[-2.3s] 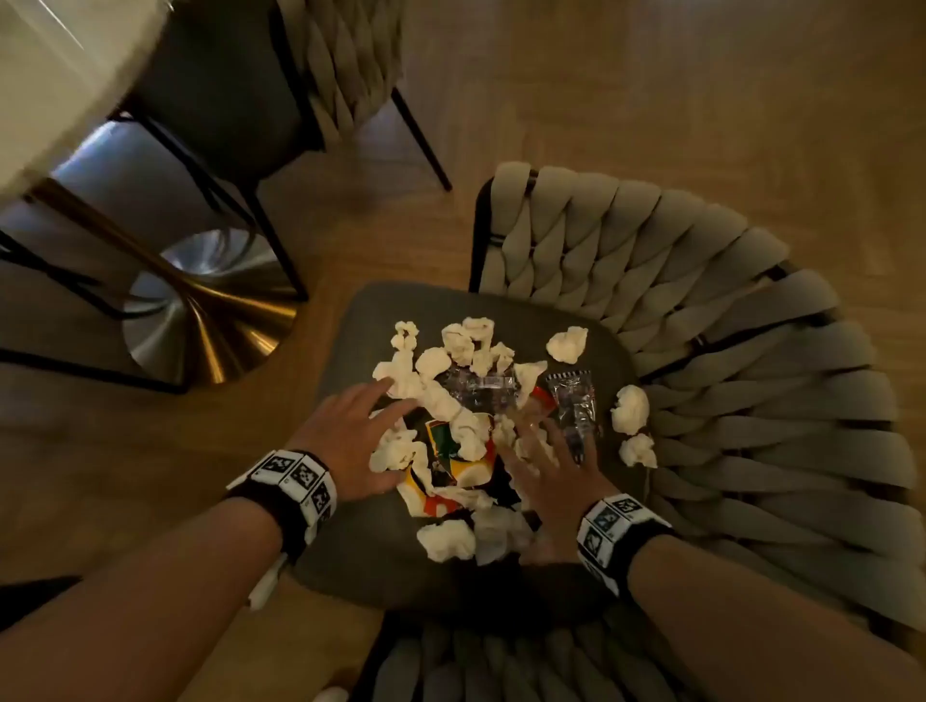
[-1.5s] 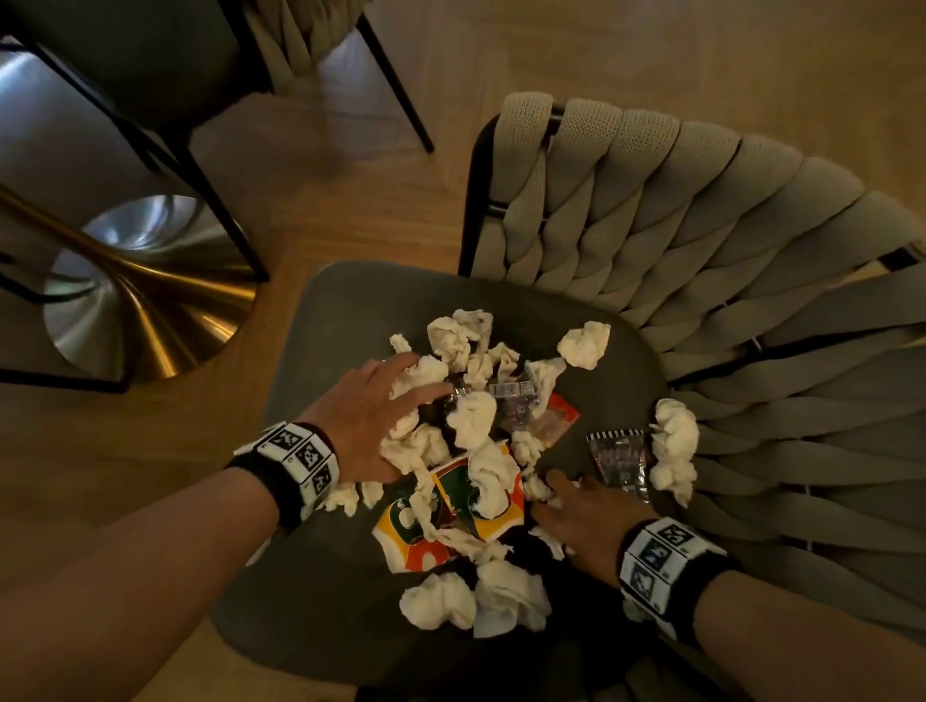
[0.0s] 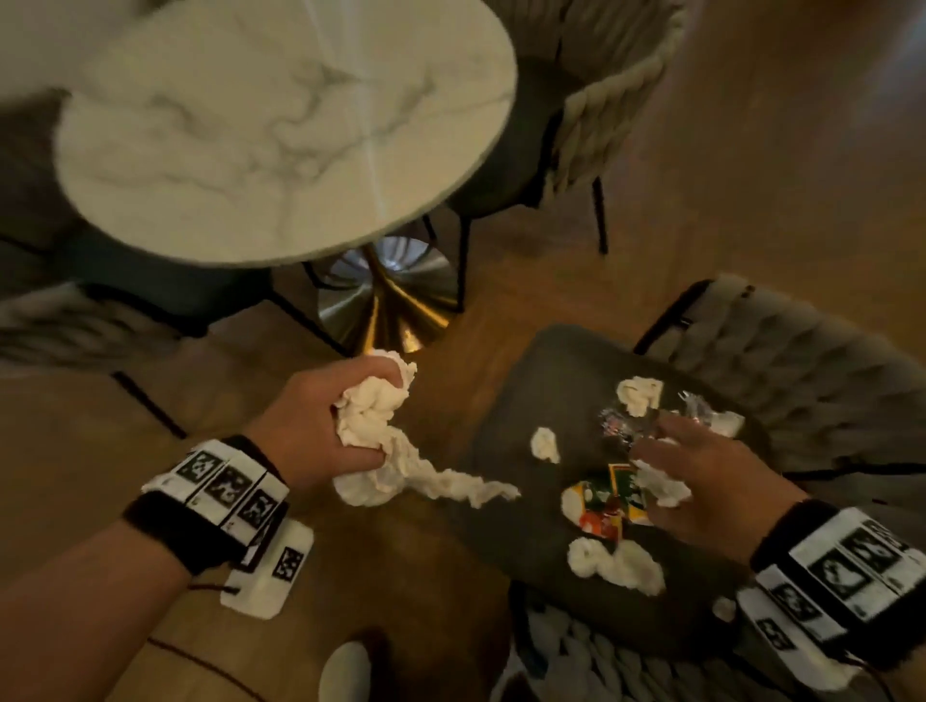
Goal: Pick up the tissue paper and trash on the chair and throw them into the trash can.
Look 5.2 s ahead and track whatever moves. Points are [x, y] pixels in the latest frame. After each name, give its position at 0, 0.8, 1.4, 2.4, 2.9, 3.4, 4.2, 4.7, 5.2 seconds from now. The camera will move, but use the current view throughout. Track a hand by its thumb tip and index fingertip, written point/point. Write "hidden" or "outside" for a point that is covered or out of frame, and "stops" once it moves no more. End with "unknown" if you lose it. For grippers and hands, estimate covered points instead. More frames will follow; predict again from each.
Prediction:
bunch of crumpled white tissues: [383, 441] [160, 519] [242, 497] [226, 499] stops
tissues with silver wrapper: [680, 452] [236, 528] [292, 520] [252, 496] [252, 496] hidden hidden hidden hidden
printed candy wrapper with tissues: [628, 415] [628, 415] [628, 415] [628, 415] [628, 415] [628, 415] [628, 415] [639, 430] [611, 445]
tissues with red wrapper: [692, 449] [692, 449] [692, 449] [692, 449] [692, 449] [692, 449] [692, 449] [695, 432] [674, 444]
left hand: [393, 463]/[408, 380] [113, 518]/[106, 495] [198, 513]/[202, 502] [101, 579]/[112, 572] [25, 625]/[42, 627] [318, 554]/[331, 557] [567, 459]/[572, 449] [638, 451]/[679, 410] [623, 451]/[637, 439]
right hand: [661, 550]/[627, 472] [137, 567]/[135, 547] [220, 544]/[191, 531] [175, 522]/[186, 514] [313, 694]/[317, 680] [901, 629]/[884, 625] [743, 508]/[752, 481] [668, 470]/[677, 423] [674, 470]/[664, 443]

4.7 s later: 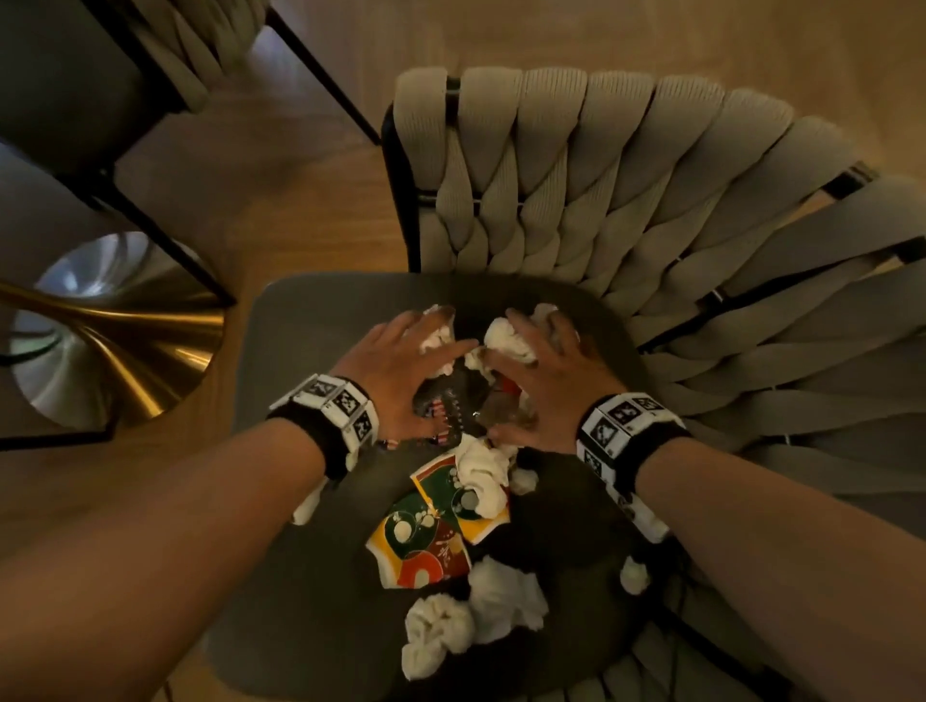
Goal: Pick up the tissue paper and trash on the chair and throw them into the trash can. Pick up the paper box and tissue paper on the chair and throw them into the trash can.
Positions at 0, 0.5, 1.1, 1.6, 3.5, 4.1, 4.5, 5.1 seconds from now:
printed candy wrapper with tissues: [438, 391] [417, 428] [182, 509] outside outside hidden hidden hidden
tissues with red wrapper: [511, 355] [497, 381] [619, 410] outside outside hidden hidden hidden
crushed red-yellow paper cup with tissues: [420, 550] [420, 550] [420, 550] [420, 550] [420, 550] [420, 550] [420, 550] [469, 543]
crushed green-yellow paper cup with tissue: [467, 489] [467, 489] [467, 489] [467, 489] [467, 489] [467, 489] [467, 489] [477, 452]
left hand: [445, 427]/[474, 336] [430, 434]/[445, 401] [191, 491]/[186, 460] outside outside outside outside/[271, 692] [445, 700]/[481, 548]
right hand: [495, 432]/[485, 352] [509, 420]/[485, 386] [609, 446]/[591, 412] outside outside outside [491, 589]/[421, 487] [481, 504]/[469, 432]

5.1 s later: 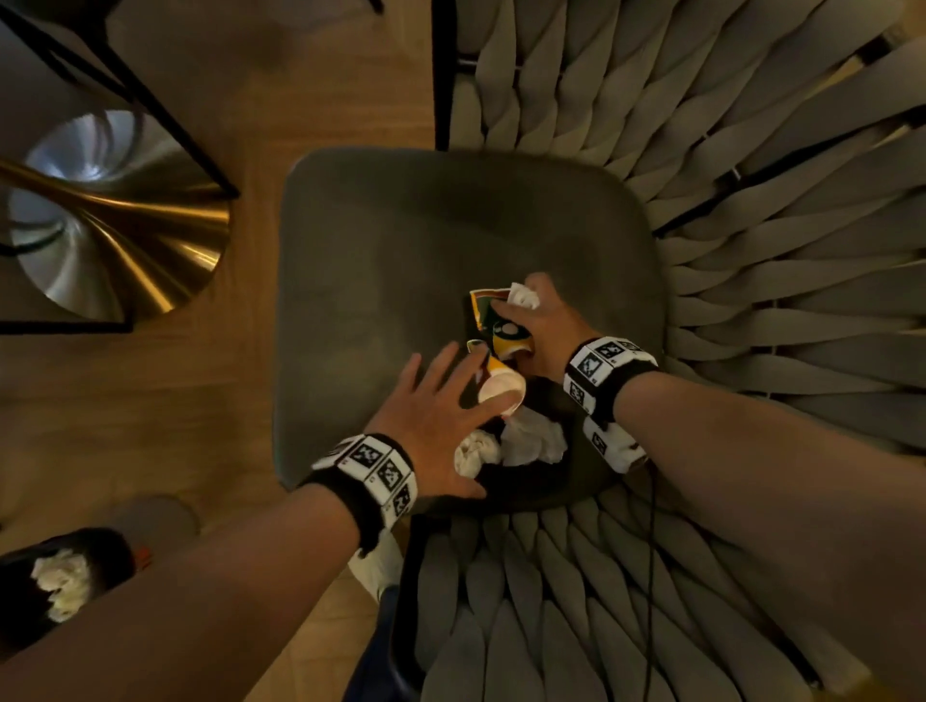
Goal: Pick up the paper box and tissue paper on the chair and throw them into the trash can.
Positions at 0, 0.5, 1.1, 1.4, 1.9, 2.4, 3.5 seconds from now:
crushed red-yellow paper cup with tissues: [496, 394] [533, 403] [521, 375] [500, 372] [496, 368] [177, 421] [52, 585]
crushed green-yellow paper cup with tissue: [505, 318] [594, 303] [612, 373] [606, 390] [605, 378] [465, 326] [128, 629]
left hand: [485, 492]/[514, 387] [522, 485]/[573, 435] [517, 446]/[545, 404] [488, 448]/[522, 403] [497, 427]/[514, 391] [168, 513]/[160, 455] [46, 631]/[23, 606]
right hand: [507, 362]/[497, 302] [594, 350]/[591, 285] [597, 398]/[626, 360] [580, 412]/[624, 382] [569, 387]/[614, 368] [441, 405]/[451, 312] [124, 685]/[96, 636]

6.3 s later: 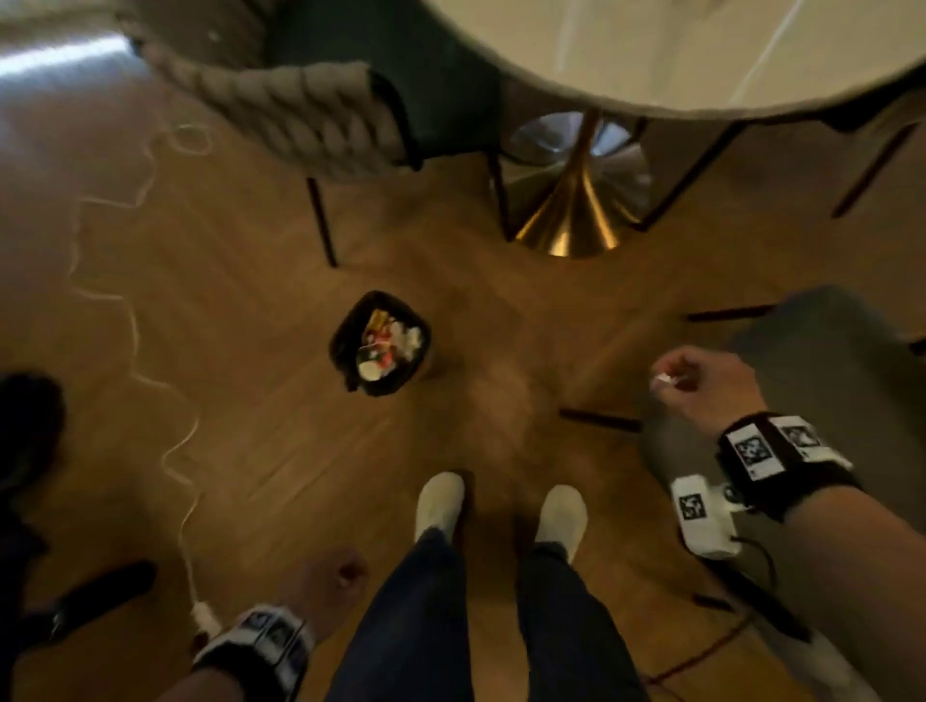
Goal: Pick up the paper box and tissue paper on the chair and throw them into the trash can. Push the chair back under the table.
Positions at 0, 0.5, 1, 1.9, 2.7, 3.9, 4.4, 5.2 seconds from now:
gray chair with woven backrest: [817, 420] [817, 420] [817, 420] [817, 420] [817, 420] [694, 455] [664, 439] [623, 351]

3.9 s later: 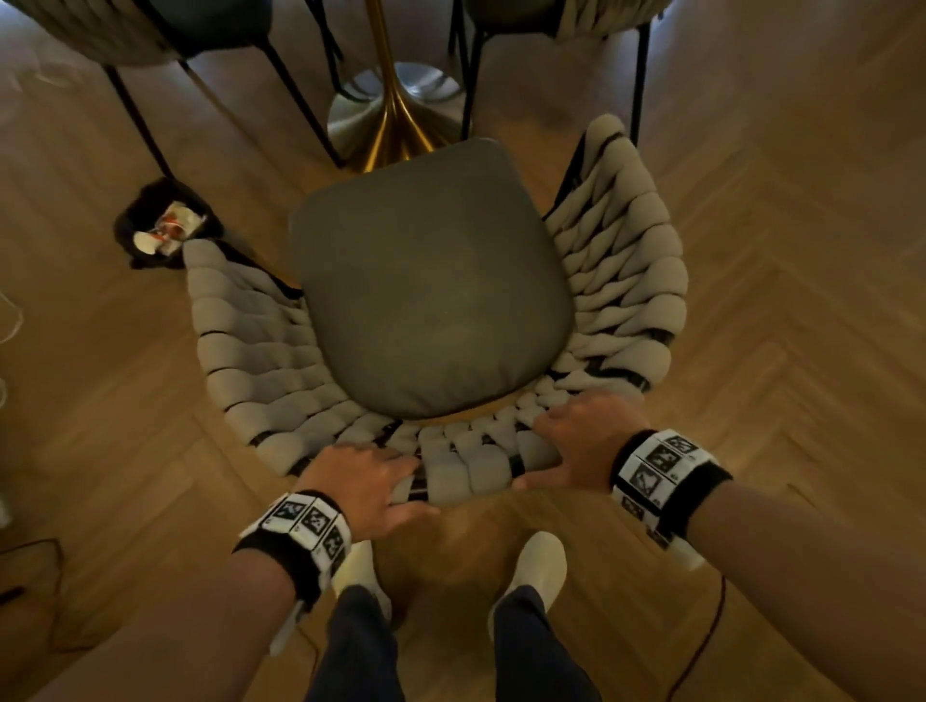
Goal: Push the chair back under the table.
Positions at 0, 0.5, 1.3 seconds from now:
gray chair with woven backrest: [441, 326] [416, 312] [390, 238]
left hand: [446, 511]/[426, 468] [275, 464]/[278, 423] [229, 284]/[248, 269]
right hand: [516, 490]/[540, 433] [371, 452]/[444, 422] [321, 285]/[389, 279]

